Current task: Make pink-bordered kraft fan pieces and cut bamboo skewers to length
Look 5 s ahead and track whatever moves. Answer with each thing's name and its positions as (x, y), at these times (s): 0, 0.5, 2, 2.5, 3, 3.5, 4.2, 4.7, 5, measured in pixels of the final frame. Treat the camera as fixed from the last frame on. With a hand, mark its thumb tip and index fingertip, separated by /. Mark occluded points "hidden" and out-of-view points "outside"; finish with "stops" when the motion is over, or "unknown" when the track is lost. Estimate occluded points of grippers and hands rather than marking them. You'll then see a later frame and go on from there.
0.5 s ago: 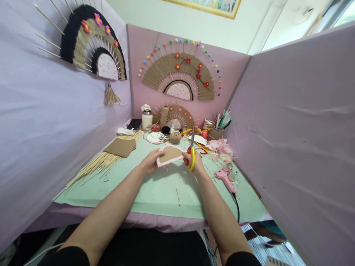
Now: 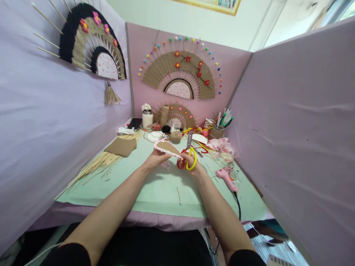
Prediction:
pink-bordered kraft semicircle: (169, 149) (150, 143) (148, 141) (147, 142) (148, 141) (149, 140) (156, 143) (166, 152) (166, 150)
scissors with yellow and red handles: (188, 154) (183, 156) (176, 161) (176, 162) (176, 162) (176, 161) (183, 157) (188, 152) (185, 155)
left hand: (172, 156)/(169, 143) (154, 139)/(152, 142) (154, 140)/(147, 136) (154, 140)/(146, 135) (154, 140)/(146, 134) (156, 141)/(148, 134) (155, 141)/(163, 140) (162, 145)/(174, 151) (161, 144)/(174, 149)
right hand: (179, 154)/(183, 154) (176, 155)/(182, 155) (173, 163)/(179, 164) (173, 164)/(179, 165) (174, 164)/(181, 164) (174, 163)/(181, 164) (179, 156)/(186, 157) (183, 149)/(185, 151) (181, 153)/(186, 156)

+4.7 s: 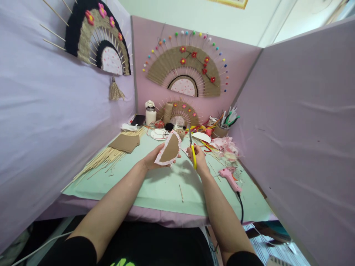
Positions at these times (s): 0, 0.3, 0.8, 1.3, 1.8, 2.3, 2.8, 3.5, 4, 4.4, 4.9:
pink-bordered kraft semicircle: (169, 149) (169, 147) (166, 144) (168, 147) (175, 156) (177, 164) (171, 148) (151, 137) stops
scissors with yellow and red handles: (192, 150) (189, 153) (179, 162) (180, 167) (180, 167) (180, 167) (180, 167) (175, 162) (188, 150) (188, 152) (171, 163)
left hand: (165, 142)/(178, 149) (165, 141)/(178, 146) (161, 140)/(166, 140) (164, 141)/(167, 143) (174, 149)/(175, 154) (179, 159)/(178, 161) (169, 147)/(170, 145) (150, 140)/(147, 139) (149, 139)/(146, 139) stops
right hand: (187, 147)/(188, 149) (184, 151)/(189, 154) (178, 163)/(182, 161) (177, 158)/(179, 154) (184, 149)/(183, 154) (184, 149)/(185, 156) (178, 154)/(179, 156) (180, 168)/(182, 162) (191, 154)/(195, 153) (190, 152)/(191, 155) (176, 168)/(174, 167)

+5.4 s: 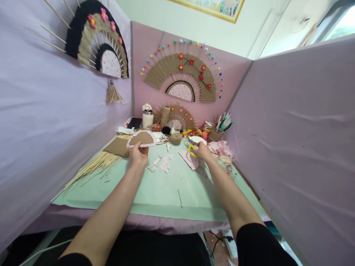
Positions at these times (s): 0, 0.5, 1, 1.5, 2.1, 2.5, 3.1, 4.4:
pink-bordered kraft semicircle: (142, 139) (143, 138) (142, 139) (146, 139) (149, 141) (149, 141) (161, 149) (156, 148)
pink-bordered kraft semicircle: (189, 159) (189, 159) (189, 159) (189, 159) (187, 156) (185, 147) (186, 151) (174, 147)
pink fabric scraps: (163, 163) (163, 163) (157, 169) (224, 249) hidden hidden hidden hidden
left hand: (141, 142)/(138, 142) (141, 142)/(139, 142) (141, 142)/(139, 141) (144, 142)/(142, 142) (148, 143)/(146, 141) (147, 144)/(146, 142) (162, 149)/(153, 141) (169, 149)/(166, 151)
right hand: (192, 149)/(197, 146) (178, 146)/(182, 143) (156, 172)/(153, 167) (235, 261)/(229, 256) (188, 162)/(192, 161) (192, 149)/(189, 150) (181, 156)/(183, 152) (217, 201)/(216, 207)

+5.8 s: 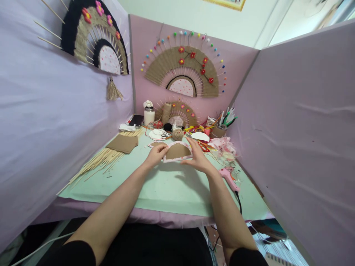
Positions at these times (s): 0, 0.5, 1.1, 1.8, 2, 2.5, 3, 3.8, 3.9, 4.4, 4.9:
pink-bordered kraft semicircle: (155, 145) (162, 149) stops
pink-bordered kraft semicircle: (177, 152) (168, 170) stops
brown cardboard sheet: (123, 143) (123, 143) (128, 142) (136, 116) (136, 123) (134, 126) stops
small pink strip: hidden hidden hidden hidden hidden hidden hidden (245, 158) (268, 173) hidden hidden
left hand: (169, 148)/(170, 150) (160, 146)/(162, 145) (135, 150)/(124, 137) (142, 122)/(132, 111) (138, 125)/(131, 113) (133, 141)/(131, 140) (144, 140)/(145, 141) (248, 173)/(249, 163) (271, 195)/(272, 182) (170, 147)/(171, 144) (131, 149)/(127, 145)
right hand: (181, 159)/(186, 139) (174, 175)/(175, 151) (175, 168)/(175, 153) (175, 166)/(175, 156) (176, 164)/(176, 157) (176, 165)/(175, 158) (176, 165)/(176, 160) stops

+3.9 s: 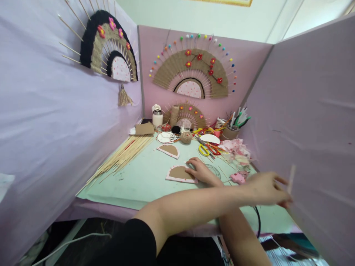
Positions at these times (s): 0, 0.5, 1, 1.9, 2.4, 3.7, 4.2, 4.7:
left hand: (297, 206)/(297, 192) (179, 151)/(180, 147) (141, 152)/(137, 148) unknown
right hand: (186, 169)/(185, 164) (186, 169)/(186, 165) (186, 170)/(185, 165) (186, 170)/(185, 165) (186, 171)/(185, 166) (151, 145)/(152, 153) (154, 159)/(155, 152) (158, 138)/(157, 137)

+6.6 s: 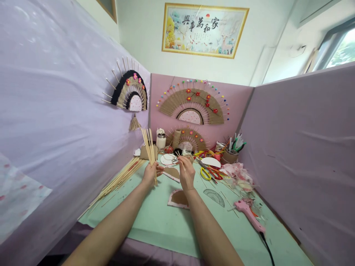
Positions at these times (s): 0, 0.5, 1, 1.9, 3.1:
bundle of bamboo skewers: (150, 154) (170, 165) (172, 154) (180, 162) (168, 155)
a few bamboo skewers: (180, 157) (180, 158) (184, 151) (211, 156) (179, 151)
left hand: (158, 161)/(159, 164) (172, 171)/(172, 175) (172, 169)/(170, 173) (166, 175)/(168, 174) (170, 167)/(168, 172)
right hand: (181, 162)/(178, 158) (177, 165)/(174, 158) (182, 163)/(180, 158) (207, 157)/(205, 159) (173, 171)/(168, 164)

